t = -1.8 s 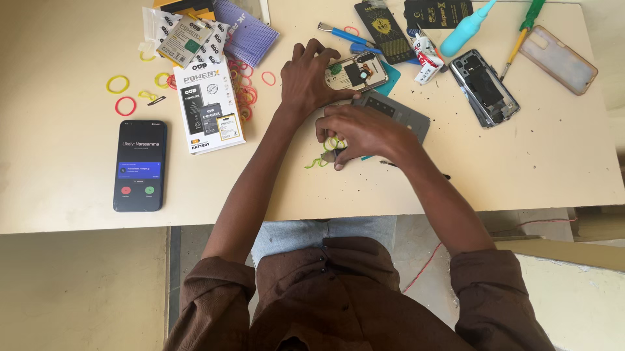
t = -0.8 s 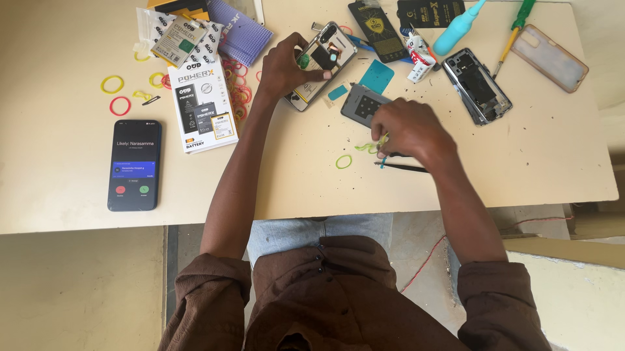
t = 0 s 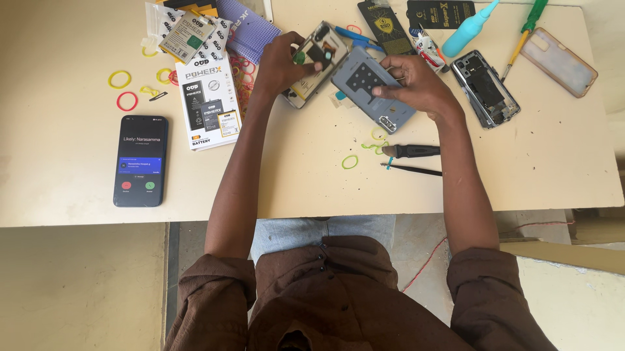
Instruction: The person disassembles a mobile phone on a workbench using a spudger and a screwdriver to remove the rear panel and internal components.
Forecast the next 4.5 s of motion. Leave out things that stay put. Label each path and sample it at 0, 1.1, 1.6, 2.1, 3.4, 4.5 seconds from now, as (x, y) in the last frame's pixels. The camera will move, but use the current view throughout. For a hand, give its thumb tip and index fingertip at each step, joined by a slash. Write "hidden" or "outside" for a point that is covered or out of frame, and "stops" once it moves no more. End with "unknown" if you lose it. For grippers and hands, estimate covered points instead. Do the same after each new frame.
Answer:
grey phone rear panel: (374, 90) (360, 88) (380, 84) (322, 34) (338, 30) (298, 37)
opened phone body with exposed battery: (313, 64) (313, 88) stops
orange precision screwdriver: hidden hidden hidden hidden (430, 54) (348, 76)
left hand: (321, 68)/(304, 47) (315, 45)/(321, 41) (337, 41)/(341, 26) (296, 37)/(302, 37) (322, 61)/(319, 32) (317, 51)/(305, 34)
right hand: (373, 96)/(372, 77) (362, 84)/(357, 68) (381, 79)/(377, 58) (428, 17)/(416, 19) (438, 72)/(439, 63) (343, 81)/(348, 78)

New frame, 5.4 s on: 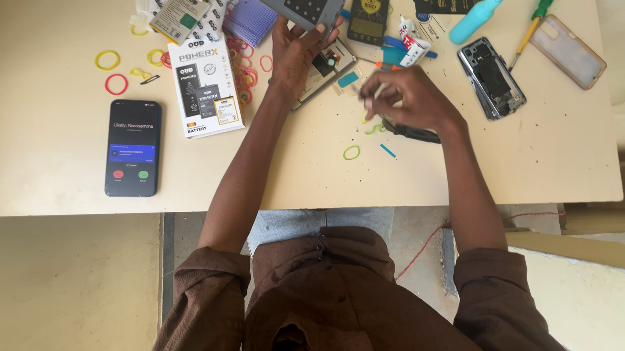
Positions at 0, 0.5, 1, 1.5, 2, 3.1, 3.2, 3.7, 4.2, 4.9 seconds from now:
grey phone rear panel: (305, 8) outside (297, 11) (302, 3) (315, 19) (294, 57) stops
black tweezers: (391, 109) (356, 41) (355, 45) (359, 47) (375, 33) (326, 10) (330, 8) outside outside outside
left hand: (324, 28)/(310, 4) (334, 40)/(306, 5) (337, 36)/(324, 13) (336, 39)/(307, 6) (326, 18)/outside (333, 7)/(339, 0) (334, 1)/outside outside outside outside
right hand: (368, 107)/(365, 103) (350, 47)/(343, 33) (348, 48)/(344, 32) (347, 47)/(347, 35) (361, 31)/(358, 26) (350, 35)/(343, 31) (347, 36)/(341, 39) (347, 35)/(347, 54) (349, 41)/(355, 59) (350, 35)/(355, 54)

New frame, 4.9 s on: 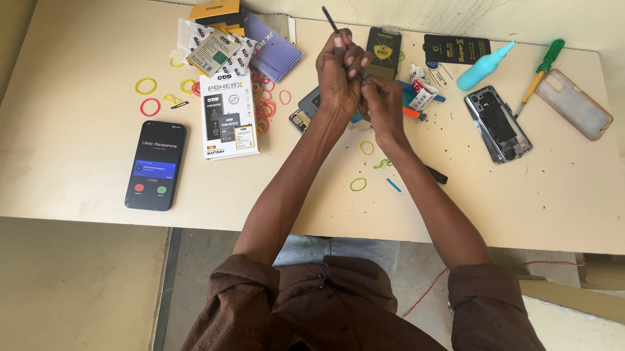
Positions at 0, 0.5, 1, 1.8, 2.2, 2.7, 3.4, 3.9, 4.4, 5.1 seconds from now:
grey phone rear panel: (312, 101) (312, 101) (312, 101) (312, 101) (342, 85) (339, 35) (336, 40) (335, 40) (333, 35) (336, 27)
black tweezers: (336, 29) (332, 28) (303, 30) (394, 80) (423, 58) (416, 74) (395, 98) (391, 99) (397, 96) (406, 94)
left hand: (335, 30)/(350, 42) (331, 28)/(347, 40) (287, 1)/(292, 14) (360, 69)/(362, 26) (345, 84)/(335, 66) (357, 63)/(335, 32) (360, 75)/(337, 42) (360, 74)/(336, 42) (358, 67)/(346, 47) (357, 53)/(350, 42)
right hand: (365, 84)/(369, 100) (364, 86)/(374, 97) (374, 92)/(368, 97) (401, 56)/(392, 56) (422, 62)/(409, 47) (398, 70)/(396, 57) (374, 84)/(377, 84) (372, 85)/(374, 85) (373, 82)/(380, 77) (383, 80)/(388, 76)

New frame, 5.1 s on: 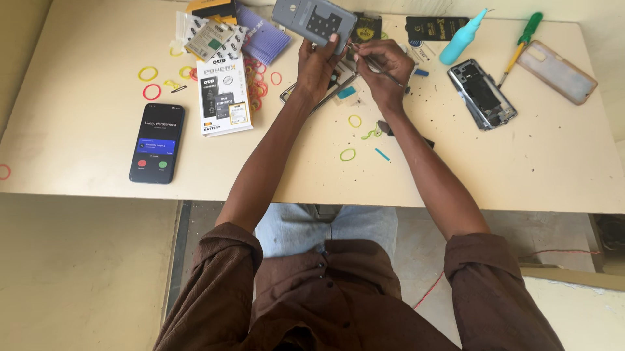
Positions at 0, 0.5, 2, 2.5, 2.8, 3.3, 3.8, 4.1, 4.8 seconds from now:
left hand: (334, 38)/(329, 31) (341, 45)/(331, 35) (339, 47)/(332, 39) (339, 56)/(336, 29) (339, 56)/(338, 19) (342, 54)/(344, 27) (343, 51)/(344, 43) stops

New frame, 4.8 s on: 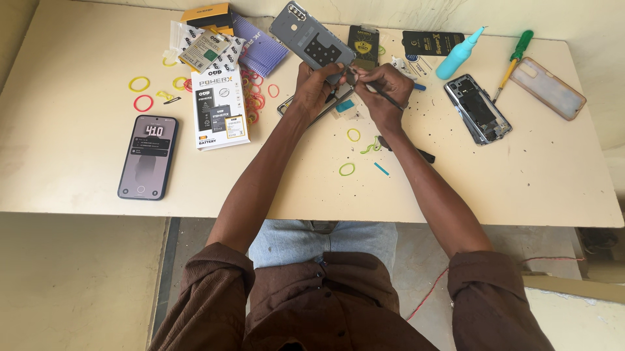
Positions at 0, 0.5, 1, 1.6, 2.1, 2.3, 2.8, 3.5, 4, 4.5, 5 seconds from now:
grey phone rear panel: (311, 40) (313, 41) (310, 46) (292, 53) (291, 62) (292, 62) (291, 65) (294, 61) stops
black tweezers: (378, 91) (385, 87) (392, 80) (373, 88) (371, 100) (370, 101) (373, 100) (374, 100) (368, 107) (373, 104) (375, 103)
left hand: (341, 66)/(340, 63) (341, 69)/(340, 64) (333, 75)/(344, 49) (337, 83)/(329, 56) (330, 77)/(324, 60) (333, 80)/(325, 60) (333, 81)/(323, 60) (331, 77)/(324, 63) (331, 77)/(328, 67) stops
right hand: (357, 77)/(363, 76) (361, 76)/(366, 75) (369, 74)/(380, 72) (349, 79)/(356, 71) (348, 92)/(351, 89) (347, 92)/(351, 89) (348, 90)/(353, 89) (350, 90)/(356, 90) (343, 99)/(351, 99) (349, 92)/(356, 93) (350, 93)/(356, 93)

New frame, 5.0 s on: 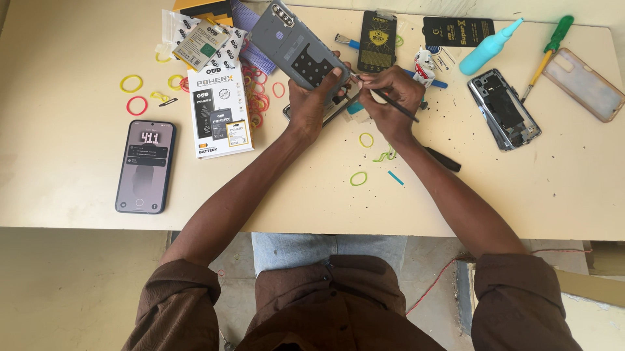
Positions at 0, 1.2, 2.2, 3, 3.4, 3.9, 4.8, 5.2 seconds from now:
grey phone rear panel: (300, 47) (310, 50) (317, 51) (336, 63) (348, 78) (339, 74) (360, 147) (360, 147)
opened phone body with exposed battery: (332, 104) (332, 104) (332, 104) (332, 104) (332, 104) (332, 104) (325, 95) (333, 65)
black tweezers: (388, 99) (386, 97) (391, 84) (385, 108) (383, 119) (378, 115) (377, 105) hidden
left hand: (341, 71)/(337, 58) (347, 85)/(346, 71) (336, 70)/(333, 60) (356, 88)/(354, 74) (365, 104)/(363, 89) (361, 97)/(354, 80) (331, 119)/(313, 78) (334, 72)/(323, 45)
right hand: (360, 87)/(367, 88) (359, 84)/(364, 86) (380, 78)/(372, 68) (359, 69)/(363, 75) (369, 59)/(365, 66) (361, 69)/(357, 57) (363, 80)/(364, 80) (361, 77)/(345, 62)

